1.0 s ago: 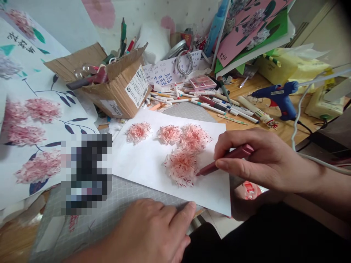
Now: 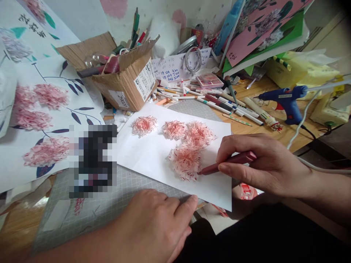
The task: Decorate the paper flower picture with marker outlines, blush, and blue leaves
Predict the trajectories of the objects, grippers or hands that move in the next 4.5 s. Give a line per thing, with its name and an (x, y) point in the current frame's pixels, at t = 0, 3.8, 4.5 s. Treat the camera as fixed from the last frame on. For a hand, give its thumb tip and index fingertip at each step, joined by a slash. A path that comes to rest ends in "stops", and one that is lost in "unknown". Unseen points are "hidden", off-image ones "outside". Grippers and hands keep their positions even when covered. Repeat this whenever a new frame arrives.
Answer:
dark red marker: (227, 163) (233, 146) (236, 156)
right hand: (219, 169)/(219, 173) (225, 146)/(231, 149) (226, 157)/(233, 161)

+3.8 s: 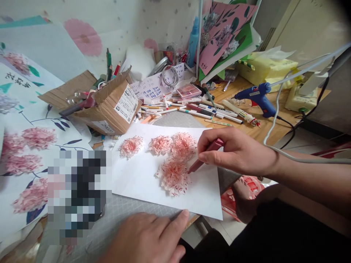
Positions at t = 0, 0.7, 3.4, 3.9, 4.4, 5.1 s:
dark red marker: (206, 155) (210, 165) (201, 161) (201, 160) (204, 164) (204, 169)
right hand: (200, 157)/(205, 159) (201, 167)/(208, 171) (196, 167)/(195, 163) (196, 165)/(197, 161) (199, 168)/(199, 165) (199, 174)/(197, 172)

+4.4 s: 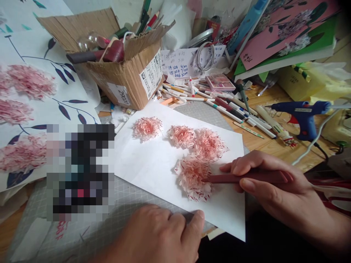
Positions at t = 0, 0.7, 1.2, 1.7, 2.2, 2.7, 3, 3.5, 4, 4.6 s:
dark red marker: (247, 178) (248, 184) (254, 181) (257, 175) (252, 180) (258, 185) (259, 187) (252, 190) (255, 188) (254, 181)
right hand: (240, 181)/(238, 176) (237, 187)/(238, 185) (240, 182)/(240, 178) (241, 174)/(242, 175) (237, 180)/(239, 182) (241, 182)/(242, 185) (241, 184)/(242, 185) (236, 190)/(239, 192) (238, 185)/(240, 187) (232, 181)/(237, 184)

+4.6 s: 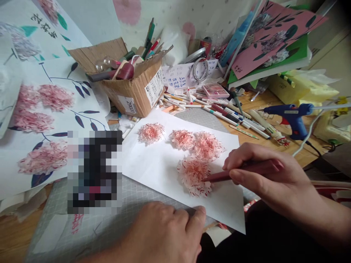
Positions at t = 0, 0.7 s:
dark red marker: (243, 171) (218, 170)
right hand: (225, 172)/(230, 175) (203, 175)/(209, 177)

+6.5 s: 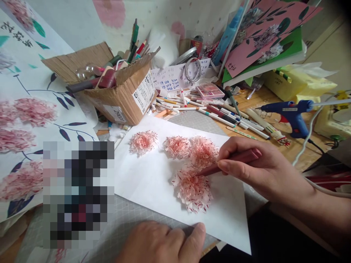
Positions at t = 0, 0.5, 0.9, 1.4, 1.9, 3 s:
dark red marker: (229, 163) (224, 168) (220, 169) (222, 175) (218, 175) (329, 166)
right hand: (215, 169)/(223, 169) (211, 176)/(217, 175) (208, 174)/(215, 174) (206, 180)/(213, 182) (205, 180)/(211, 182) (341, 140)/(333, 159)

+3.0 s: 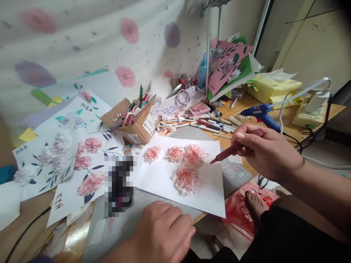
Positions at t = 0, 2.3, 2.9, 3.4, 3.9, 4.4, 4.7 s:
dark red marker: (236, 148) (215, 132) (210, 135) (220, 146) (220, 168) (214, 169) (208, 172)
right hand: (232, 134)/(241, 144) (217, 137)/(218, 138) (216, 139)/(218, 140) (219, 149)/(210, 149) (222, 170)/(218, 168) (217, 170)/(214, 168) (212, 176)/(202, 173)

